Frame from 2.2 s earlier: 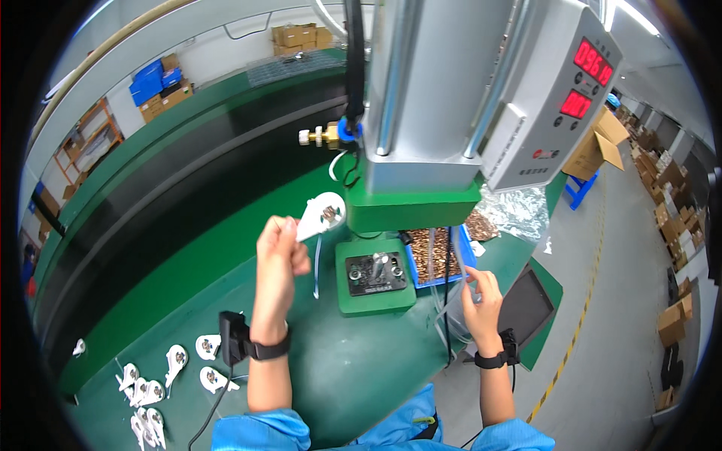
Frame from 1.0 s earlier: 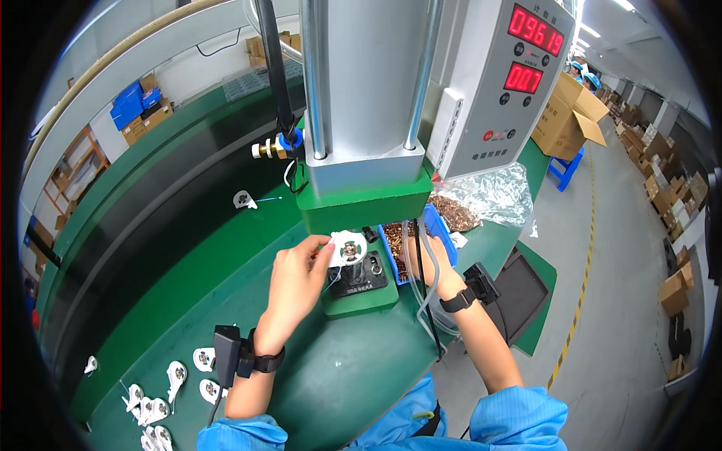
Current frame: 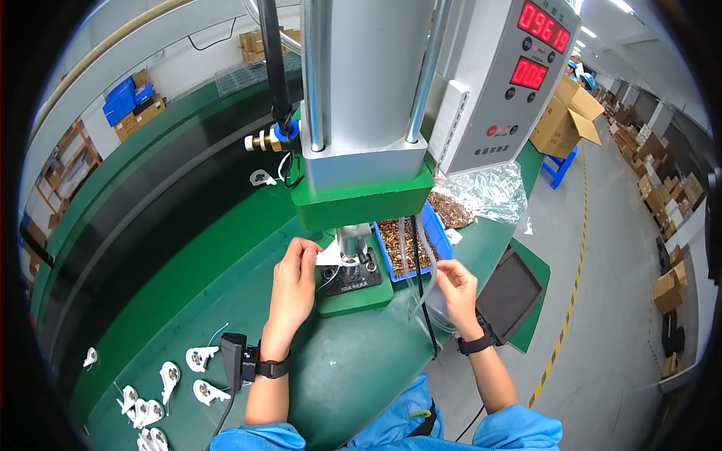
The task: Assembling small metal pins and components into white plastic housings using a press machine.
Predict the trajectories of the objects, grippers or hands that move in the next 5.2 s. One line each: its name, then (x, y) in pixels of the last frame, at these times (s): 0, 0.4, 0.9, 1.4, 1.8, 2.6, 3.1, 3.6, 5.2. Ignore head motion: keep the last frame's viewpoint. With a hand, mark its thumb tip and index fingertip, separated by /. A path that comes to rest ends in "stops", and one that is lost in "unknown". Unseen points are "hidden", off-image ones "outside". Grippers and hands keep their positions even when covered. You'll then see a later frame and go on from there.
white plastic housing: (336, 254) (334, 255) (341, 252) (345, 251) (336, 256) (273, 181) (266, 153) stops
white plastic housing: (200, 359) (200, 359) (200, 359) (200, 359) (200, 359) (200, 359) (200, 362) (339, 239) (339, 249)
left hand: (306, 247)/(307, 250) (315, 250)/(313, 257) (318, 251)/(316, 260) (315, 251)/(315, 258) (308, 251)/(311, 259) (250, 203)/(255, 200) (214, 358)/(209, 348) (308, 232)/(316, 238) (315, 243)/(319, 252)
right hand: (427, 271)/(427, 265) (433, 265)/(429, 255) (350, 249)/(351, 242) (420, 247)/(424, 221) (412, 247)/(412, 236) (409, 239)/(412, 234) (411, 235)/(412, 229) (426, 258)/(427, 253) (388, 262)/(387, 254)

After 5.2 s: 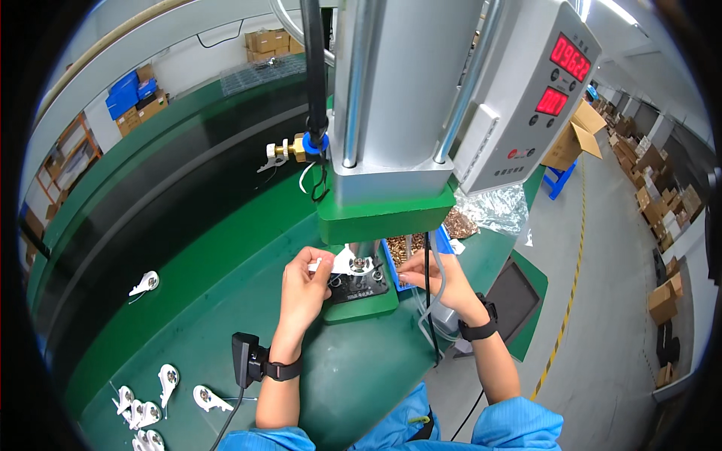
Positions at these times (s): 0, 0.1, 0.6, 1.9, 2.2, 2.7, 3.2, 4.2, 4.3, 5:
white plastic housing: (350, 263) (352, 260) (354, 262) (321, 218) (294, 203) (294, 203) (294, 203) hidden hidden hidden
white plastic housing: (147, 283) (147, 283) (147, 283) (147, 283) (185, 244) (352, 258) (360, 262) (347, 269) (355, 264) (353, 264)
left hand: (323, 254)/(326, 262) (324, 256)/(325, 263) (325, 259)/(326, 265) (288, 221)/(298, 225) (212, 223)/(202, 224) (324, 254)/(323, 254) (336, 252)/(331, 255) (328, 265)/(328, 272) stops
right hand: (396, 275)/(394, 266) (376, 265)/(375, 256) (390, 262)/(389, 238) (423, 247)/(426, 241) (456, 262)/(459, 259) (439, 271)/(441, 267) (427, 275)/(430, 269) (427, 263)/(423, 255) (403, 257)/(400, 250) (421, 253)/(421, 233)

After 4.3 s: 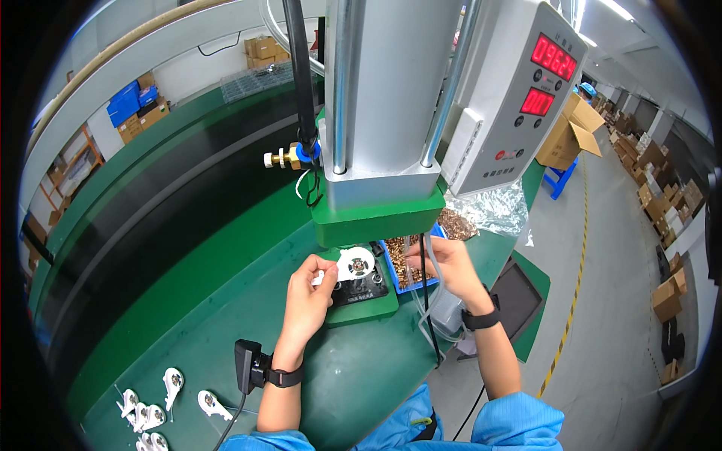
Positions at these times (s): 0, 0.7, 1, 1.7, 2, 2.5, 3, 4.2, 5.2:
white plastic housing: (353, 264) (352, 264) (356, 265) (351, 266) (285, 209) (298, 214) (298, 214) hidden hidden
white plastic housing: (211, 403) (211, 403) (211, 403) (211, 403) (211, 403) (211, 403) (287, 301) (345, 262) (360, 248)
left hand: (328, 266)/(328, 273) (329, 267)/(328, 273) (332, 267)/(330, 274) (328, 265)/(327, 273) (264, 227)/(273, 226) (204, 394)/(177, 392) (270, 303)/(271, 285) (324, 263)/(325, 263) (336, 253)/(333, 262)
right hand: (403, 258)/(399, 252) (420, 254)/(420, 234) (431, 270)/(432, 255) (407, 260)/(410, 258) (402, 265)/(408, 261) (410, 256)/(414, 250) (404, 257)/(410, 255) (434, 273)/(432, 269) (370, 248)/(370, 238)

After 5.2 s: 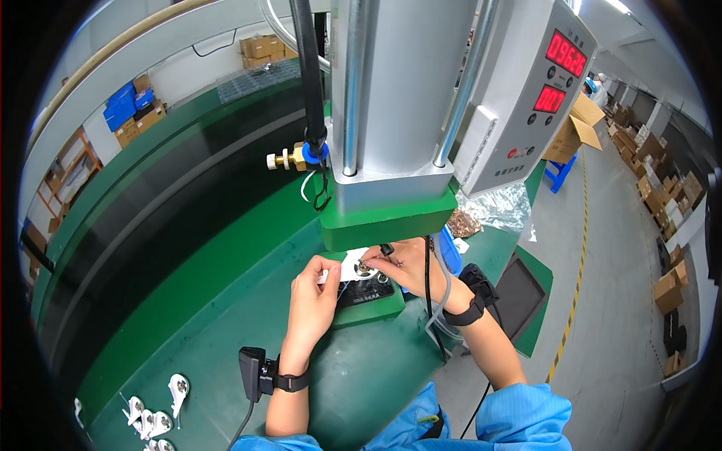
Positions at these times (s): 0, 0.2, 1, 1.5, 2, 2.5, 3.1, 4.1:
white plastic housing: (353, 266) (345, 276) (348, 278) (343, 282) (322, 266) (270, 220) (270, 220) hidden
white plastic housing: (178, 389) (178, 389) (178, 389) (178, 389) (178, 389) (178, 380) (328, 281) (346, 277)
left hand: (331, 264)/(329, 273) (327, 271)/(325, 279) (325, 275)/(323, 283) (320, 277)/(321, 284) (295, 253)/(299, 260) (179, 377)/(161, 368) (339, 290)/(313, 255) (349, 282)/(322, 257)
right hand: (366, 259)/(365, 248) (360, 270)/(357, 262) (433, 280)/(432, 263) (405, 265)/(398, 252) (408, 255)/(406, 250) (414, 259)/(413, 254) (417, 270)/(418, 265) (432, 290)/(433, 282)

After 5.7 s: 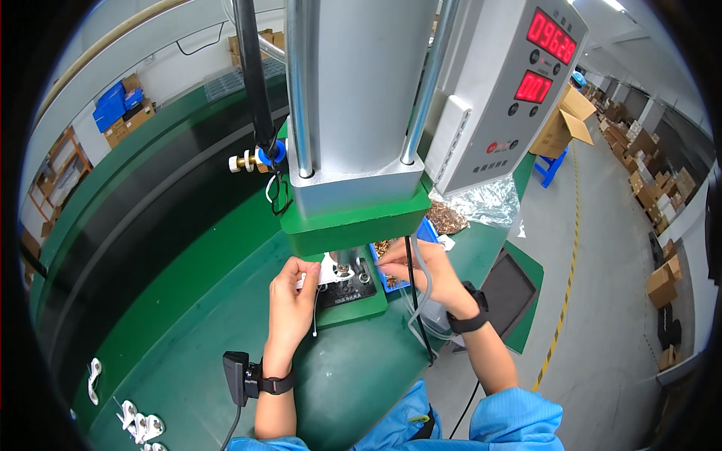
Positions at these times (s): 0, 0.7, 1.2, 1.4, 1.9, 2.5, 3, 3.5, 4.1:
white plastic housing: (333, 268) (338, 264) (335, 263) (338, 263) (331, 266) (346, 260) (249, 198) stops
white plastic housing: (95, 366) (95, 366) (95, 366) (95, 366) (95, 366) (95, 366) (95, 366) (149, 271) (342, 261)
left hand: (311, 266)/(309, 276) (317, 261)/(315, 272) (314, 261)/(310, 274) (311, 261)/(307, 274) (304, 262)/(304, 274) (313, 261)/(313, 271) (166, 264)/(155, 264) (148, 281)/(148, 277) (319, 266)/(325, 244)
right hand: (380, 264)/(375, 257) (348, 257)/(354, 247) (359, 263)/(353, 242) (417, 259)/(419, 227) (408, 263)/(407, 253) (398, 248)/(401, 244) (425, 242)/(427, 239) (418, 242)/(416, 236) (428, 255)/(427, 251)

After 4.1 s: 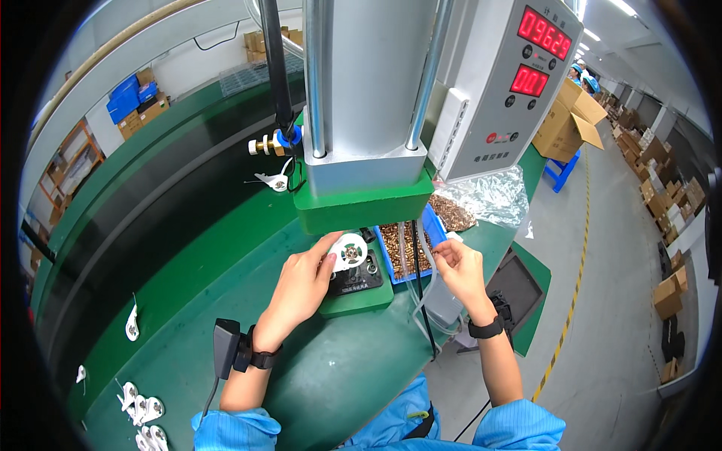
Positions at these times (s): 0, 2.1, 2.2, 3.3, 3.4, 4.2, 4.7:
white plastic housing: (347, 251) (346, 253) (342, 253) (344, 259) (342, 259) (264, 186) hidden
white plastic housing: (132, 327) (132, 327) (132, 327) (132, 327) (132, 327) (221, 226) (311, 251)
left hand: (325, 257)/(333, 237) (321, 255)/(326, 258) (321, 254)/(327, 258) (320, 255)/(323, 261) (320, 255)/(323, 262) (228, 231)/(217, 219) (301, 229)/(303, 230)
right hand: (431, 253)/(431, 248) (370, 258)/(365, 248) (355, 254)/(353, 247) (404, 245)/(404, 240) (403, 244)/(402, 240) (422, 257)/(422, 251) (426, 262)/(426, 255)

